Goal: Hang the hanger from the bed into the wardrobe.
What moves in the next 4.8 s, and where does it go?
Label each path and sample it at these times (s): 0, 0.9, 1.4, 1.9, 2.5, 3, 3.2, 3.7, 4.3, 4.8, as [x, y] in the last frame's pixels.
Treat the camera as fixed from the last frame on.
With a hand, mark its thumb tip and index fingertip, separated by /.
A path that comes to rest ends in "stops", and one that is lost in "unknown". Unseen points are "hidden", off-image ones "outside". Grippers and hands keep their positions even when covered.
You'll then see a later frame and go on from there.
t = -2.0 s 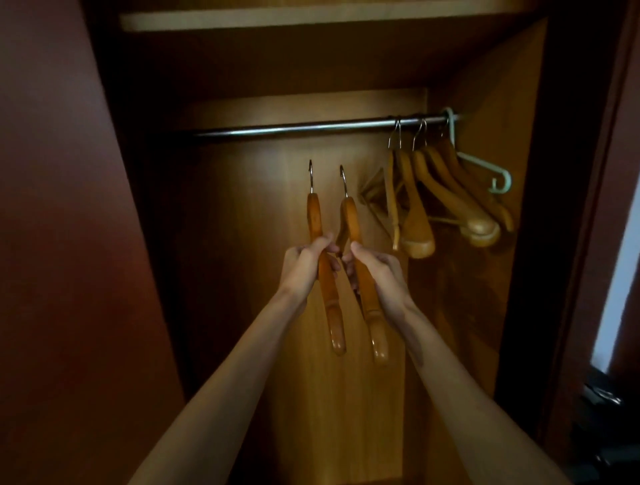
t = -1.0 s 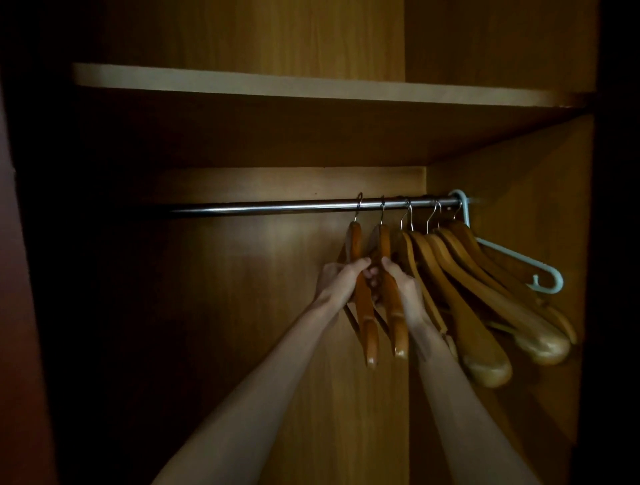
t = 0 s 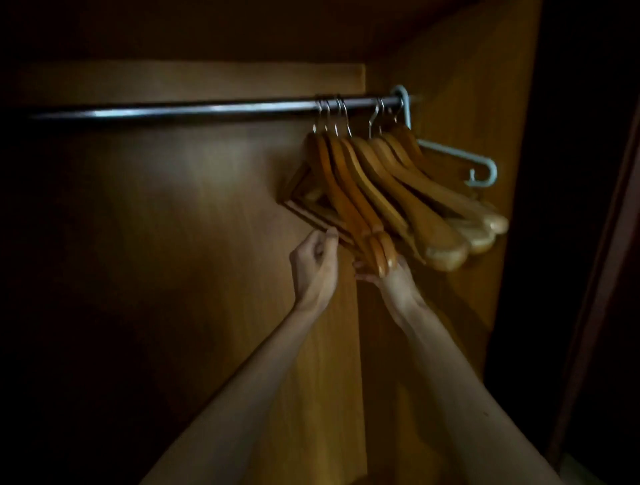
left hand: [329, 232]/[331, 256] outside unknown
right hand: [361, 246]/[367, 244] outside unknown

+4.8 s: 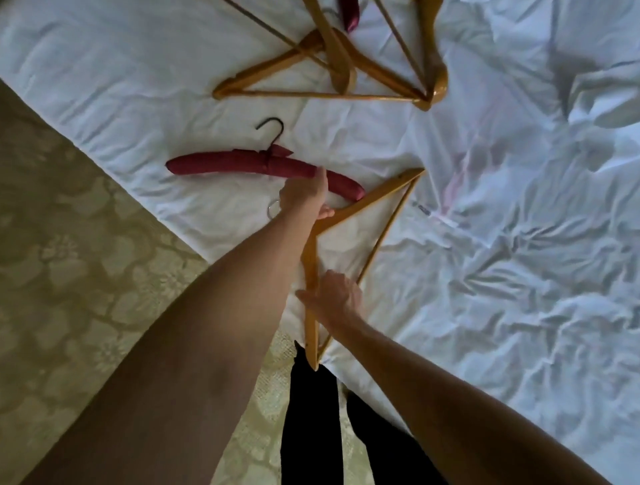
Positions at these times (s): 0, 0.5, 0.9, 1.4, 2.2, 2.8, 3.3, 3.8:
red padded satin hanger: [266, 163] [249, 159] [193, 171] hidden hidden hidden hidden hidden
slim light wooden hanger: [322, 238] [327, 231] [371, 218] hidden hidden hidden hidden hidden
left hand: [316, 167]/[317, 198] [293, 155]/[289, 176] [231, 189]/[235, 204] unknown
right hand: [300, 287]/[319, 275] [319, 293]/[329, 300] [355, 250]/[362, 274] unknown

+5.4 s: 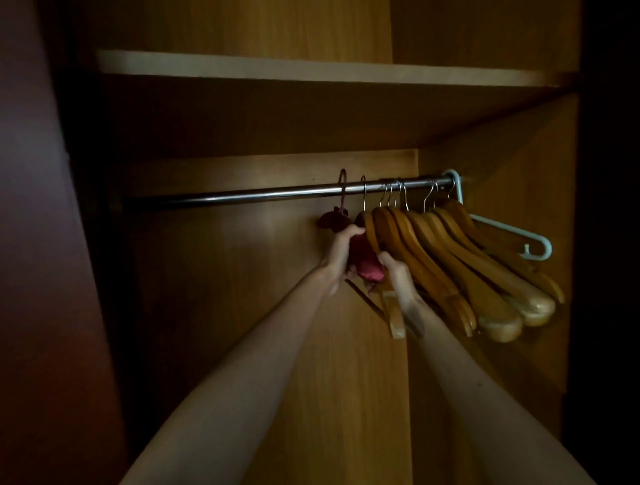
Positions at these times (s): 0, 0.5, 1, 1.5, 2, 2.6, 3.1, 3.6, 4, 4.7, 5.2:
red padded satin hanger: [352, 238] [360, 245] [363, 248] hidden hidden hidden hidden hidden hidden hidden hidden
slim light wooden hanger: [376, 250] [379, 256] [383, 262] hidden hidden hidden hidden hidden hidden hidden hidden
left hand: [366, 230]/[371, 242] [372, 243]/[378, 250] [357, 312]/[367, 331] outside unknown

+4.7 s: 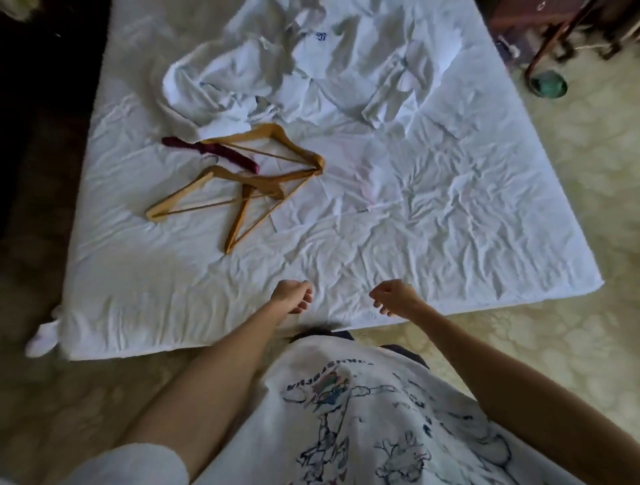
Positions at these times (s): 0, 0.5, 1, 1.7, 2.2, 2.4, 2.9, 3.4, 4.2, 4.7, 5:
wide-shouldered wooden hanger: [213, 178] [213, 178] [213, 178] [215, 181] [213, 191] [225, 198] [196, 289] outside outside hidden hidden
wide-shouldered wooden hanger: [270, 135] [270, 135] [270, 135] [276, 135] [276, 141] [268, 131] [215, 209] outside outside hidden hidden
left hand: [308, 288]/[312, 296] [303, 210]/[308, 216] [249, 167]/[258, 181] [241, 184]/[241, 195] [233, 186]/[242, 192] [246, 181]/[252, 187] [223, 263]/[243, 263] outside unknown
right hand: [376, 295]/[375, 300] [372, 222]/[373, 225] [301, 156]/[304, 162] [303, 165]/[302, 164] [290, 165]/[290, 163] [280, 143]/[288, 153] [254, 215]/[268, 230] outside outside unknown

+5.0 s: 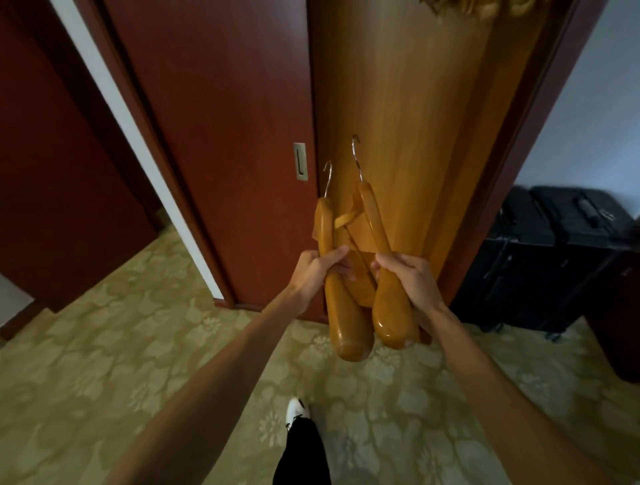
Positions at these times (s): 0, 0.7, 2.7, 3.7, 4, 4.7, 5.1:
wide-shouldered wooden hanger: [328, 250] [346, 83] outside hidden hidden hidden hidden
wide-shouldered wooden hanger: [379, 240] [380, 78] outside hidden hidden hidden hidden
left hand: [348, 248]/[352, 268] [354, 71]/[354, 92] outside [430, 212]/[427, 217] [413, 271]/[406, 272] [375, 423]/[368, 416] outside
right hand: [377, 255]/[372, 270] [366, 76]/[361, 86] outside [425, 225]/[425, 227] [396, 285]/[394, 283] [307, 404]/[306, 401] outside

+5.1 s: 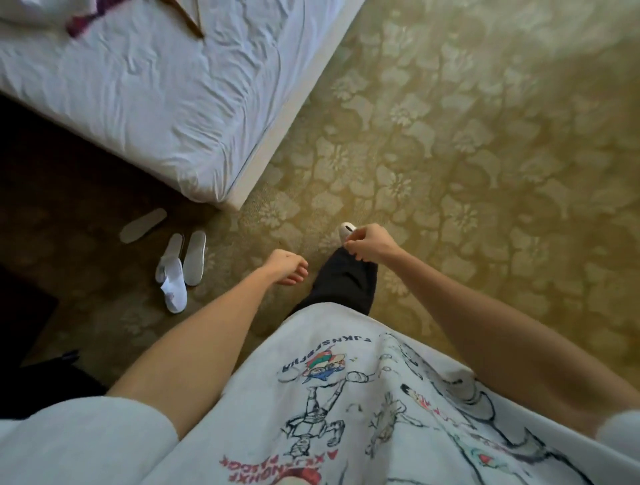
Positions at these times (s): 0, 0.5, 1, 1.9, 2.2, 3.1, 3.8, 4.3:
slim orange wooden hanger: [185, 15] [185, 15] [185, 15] [185, 15] [185, 15] [173, 9] [206, 43] [191, 21]
dark red padded satin hanger: [98, 10] [98, 10] [98, 10] [98, 10] [98, 10] [108, 12] outside outside
left hand: [302, 262]/[306, 267] [359, 100]/[364, 105] outside outside outside outside/[171, 7] [211, 18]/[218, 29] outside
right hand: [351, 247]/[348, 249] [426, 104]/[423, 110] outside outside outside outside outside outside

